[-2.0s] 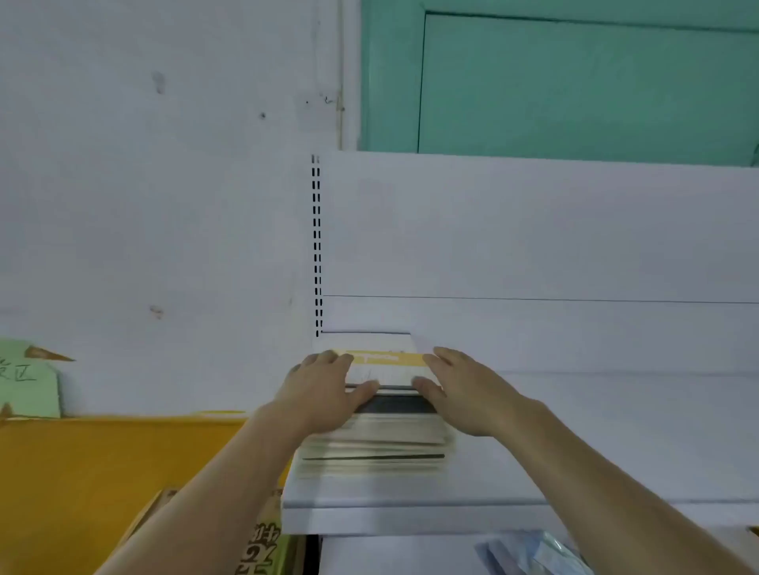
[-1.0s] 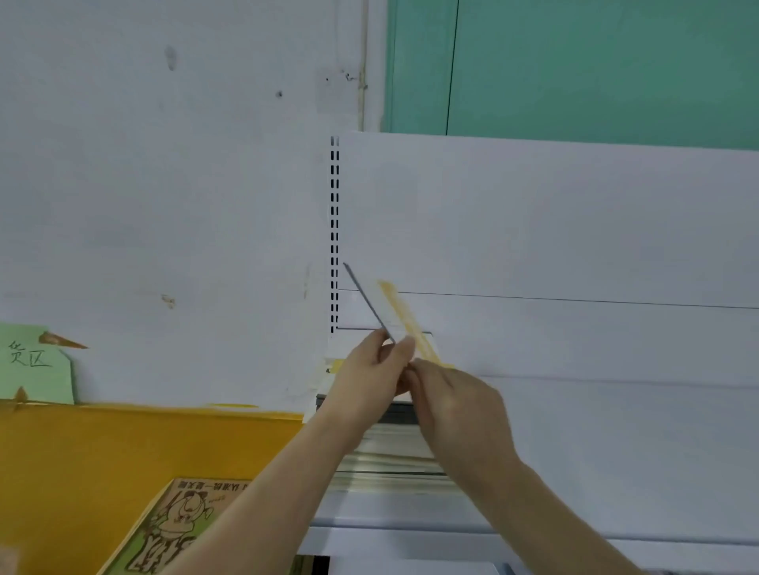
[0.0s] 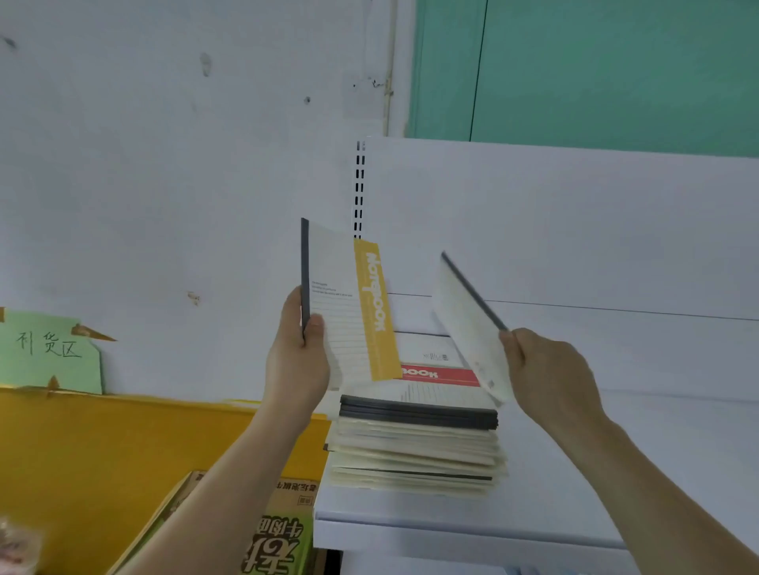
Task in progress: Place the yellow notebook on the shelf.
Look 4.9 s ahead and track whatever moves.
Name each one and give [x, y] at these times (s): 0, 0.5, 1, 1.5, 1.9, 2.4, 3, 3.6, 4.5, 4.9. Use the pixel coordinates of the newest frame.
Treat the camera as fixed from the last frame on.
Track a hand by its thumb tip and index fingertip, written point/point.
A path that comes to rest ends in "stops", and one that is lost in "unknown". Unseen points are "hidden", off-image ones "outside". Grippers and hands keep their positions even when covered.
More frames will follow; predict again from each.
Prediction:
yellow and white notebook: [350, 306] [381, 292] hidden hidden hidden hidden hidden hidden hidden hidden
yellow and white notebook: [472, 328] [423, 309] [553, 348] outside outside outside outside outside stops
left hand: [313, 311]/[310, 281] [402, 327]/[389, 287] [508, 352]/[507, 319] outside outside outside outside outside outside outside/[741, 469]
right hand: [507, 331]/[516, 357] [407, 381]/[400, 332] [577, 399]/[615, 350] outside outside outside outside outside outside outside

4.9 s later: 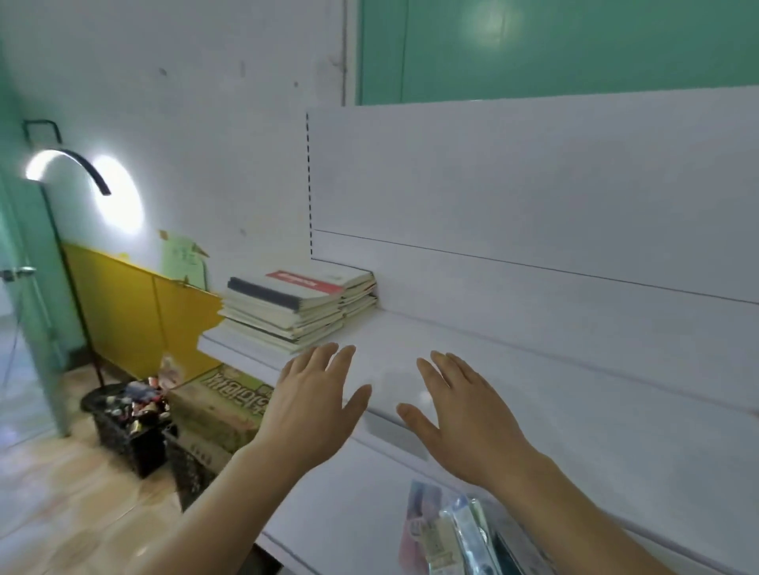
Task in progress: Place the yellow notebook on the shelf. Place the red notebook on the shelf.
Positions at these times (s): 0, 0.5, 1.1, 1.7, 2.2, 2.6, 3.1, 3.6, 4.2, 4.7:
red and white notebook: [287, 288] [287, 288] [289, 292] [284, 251] [274, 280] [258, 271] [310, 248] hidden hidden hidden
red and white notebook: hidden hidden hidden [208, 259] [208, 259] [230, 249] [207, 235] [293, 280] [638, 413] [713, 413]
left hand: [372, 377]/[353, 334] [261, 306]/[249, 280] [249, 276]/[251, 276] [233, 260]/[240, 252] [206, 268]/[204, 242] [189, 263]/[189, 242] [220, 260]/[225, 242] [314, 297]/[314, 263] [631, 450]/[615, 384] [684, 456]/[664, 427]
right hand: [404, 400]/[421, 349] [282, 303]/[304, 279] [266, 286]/[278, 300] [216, 290]/[234, 274] [251, 300]/[278, 280] [279, 262]/[290, 277] [202, 290]/[223, 277] [297, 342]/[349, 295] [655, 508]/[748, 513] [730, 469]/outside

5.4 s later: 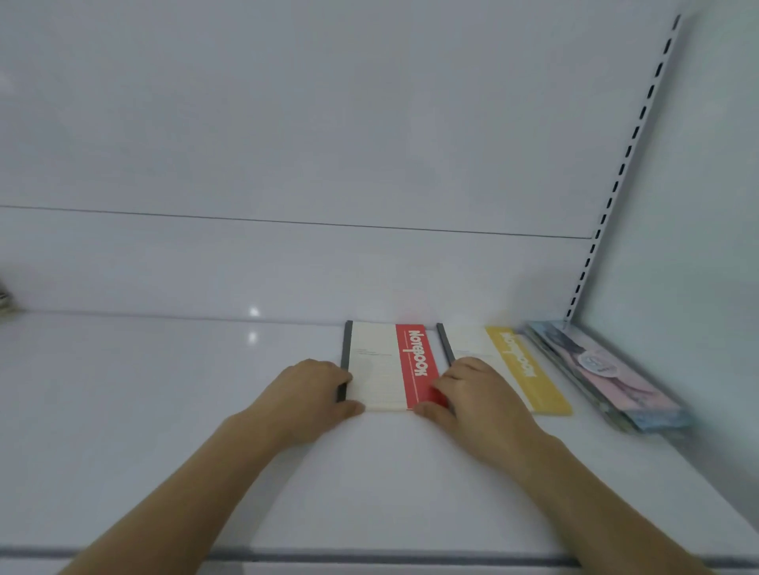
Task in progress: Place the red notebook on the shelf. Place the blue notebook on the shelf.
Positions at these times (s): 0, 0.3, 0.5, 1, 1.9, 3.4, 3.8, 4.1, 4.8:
left hand: [362, 401]/[341, 386] [362, 399]/[342, 387] [361, 398]/[340, 387] [315, 388]/[300, 350] outside outside outside outside outside
right hand: [414, 402]/[437, 402] [414, 401]/[438, 401] [414, 401]/[432, 401] [377, 401]/[391, 360] outside outside outside outside outside

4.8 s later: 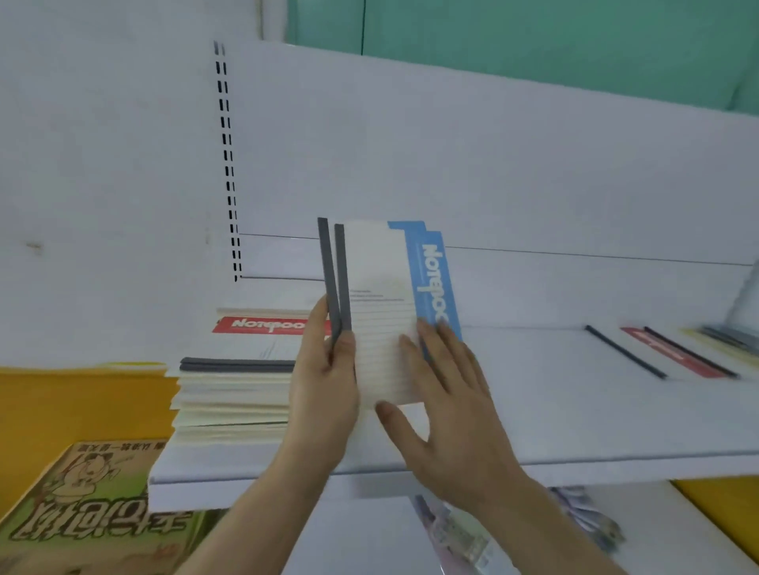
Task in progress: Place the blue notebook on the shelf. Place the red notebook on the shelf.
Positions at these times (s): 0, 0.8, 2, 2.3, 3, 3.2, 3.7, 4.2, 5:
blue and white notebook: [395, 314] [633, 342] [575, 357] [575, 358] [573, 350] stops
red and white notebook: [255, 339] [255, 339] [255, 339] [255, 339] [255, 339] [255, 339] [255, 339] [288, 346] [271, 324]
left hand: [344, 333]/[347, 291] [611, 342]/[602, 312] [596, 375]/[569, 373] [597, 376]/[573, 376] [562, 372]/[531, 343] [516, 382]/[481, 348] [324, 396]/[286, 355] [289, 357]/[246, 351] [183, 350]/[178, 311]
right hand: [385, 397]/[405, 332] [708, 401]/[696, 370] [639, 374]/[626, 368] [644, 374]/[630, 370] [621, 384]/[590, 351] [579, 402]/[539, 364] [387, 384]/[374, 340] [339, 365]/[355, 377] [343, 373]/[356, 317]

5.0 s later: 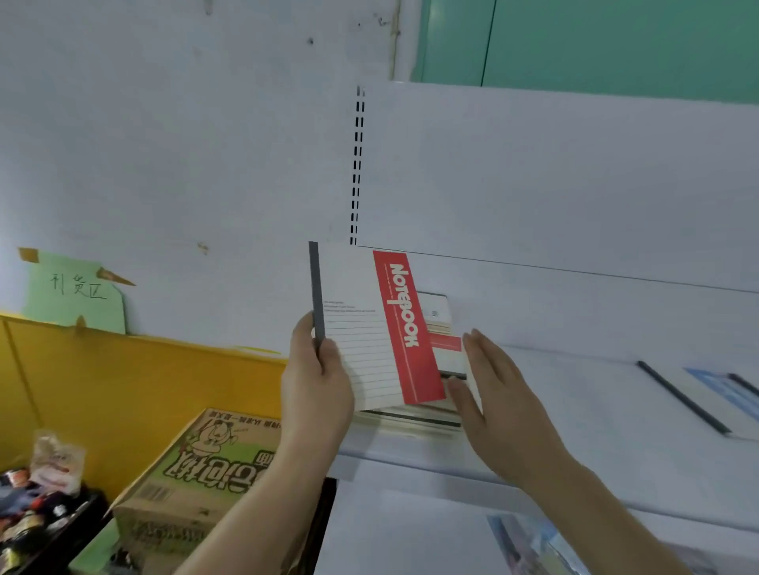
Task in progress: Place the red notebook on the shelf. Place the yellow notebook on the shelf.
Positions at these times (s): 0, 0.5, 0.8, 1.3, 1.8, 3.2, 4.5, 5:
red and white notebook: [374, 327] [356, 334] [398, 321] [440, 321] hidden hidden hidden hidden
red and white notebook: [448, 357] [439, 350] [450, 284] [511, 353] outside outside outside outside
left hand: [324, 336]/[320, 305] [301, 337]/[299, 305] [352, 328]/[355, 292] [476, 368]/[476, 329] [751, 410]/[747, 357] outside outside/[742, 385] [564, 451]/[503, 399]
right hand: [452, 376]/[466, 326] [461, 337]/[459, 348] [478, 327]/[474, 317] [491, 441]/[498, 375] outside outside outside [633, 471]/[583, 395]

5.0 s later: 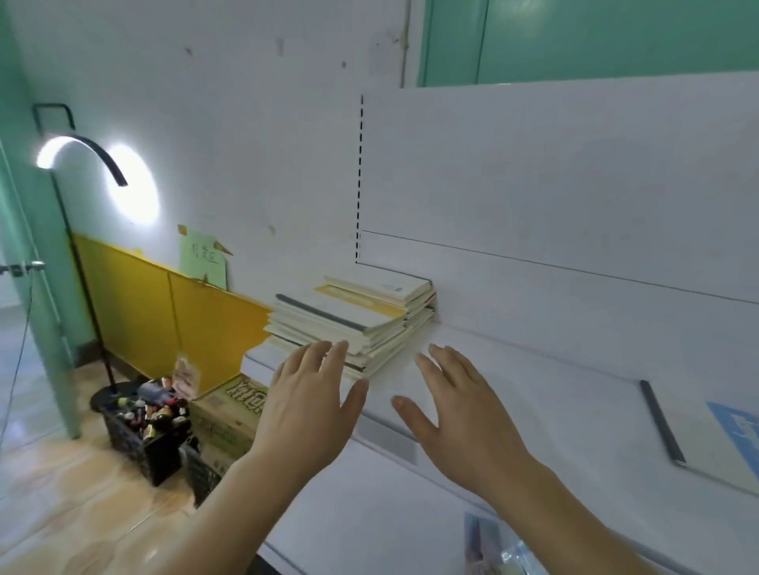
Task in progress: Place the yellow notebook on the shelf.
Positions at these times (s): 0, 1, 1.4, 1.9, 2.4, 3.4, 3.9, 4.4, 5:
yellow and white notebook: [342, 308] [343, 274] [347, 286] [311, 285] [330, 263] hidden hidden hidden hidden
yellow and white notebook: hidden [309, 290] [322, 292] [338, 295] [320, 273] outside outside outside outside
left hand: [365, 373]/[344, 332] [293, 271]/[282, 251] [272, 269]/[273, 245] [240, 269]/[242, 249] [298, 279]/[301, 255] outside outside outside outside
right hand: [400, 395]/[417, 344] [335, 277]/[345, 290] [328, 298]/[345, 290] [351, 284]/[365, 302] [272, 318]/[297, 293] outside outside outside outside

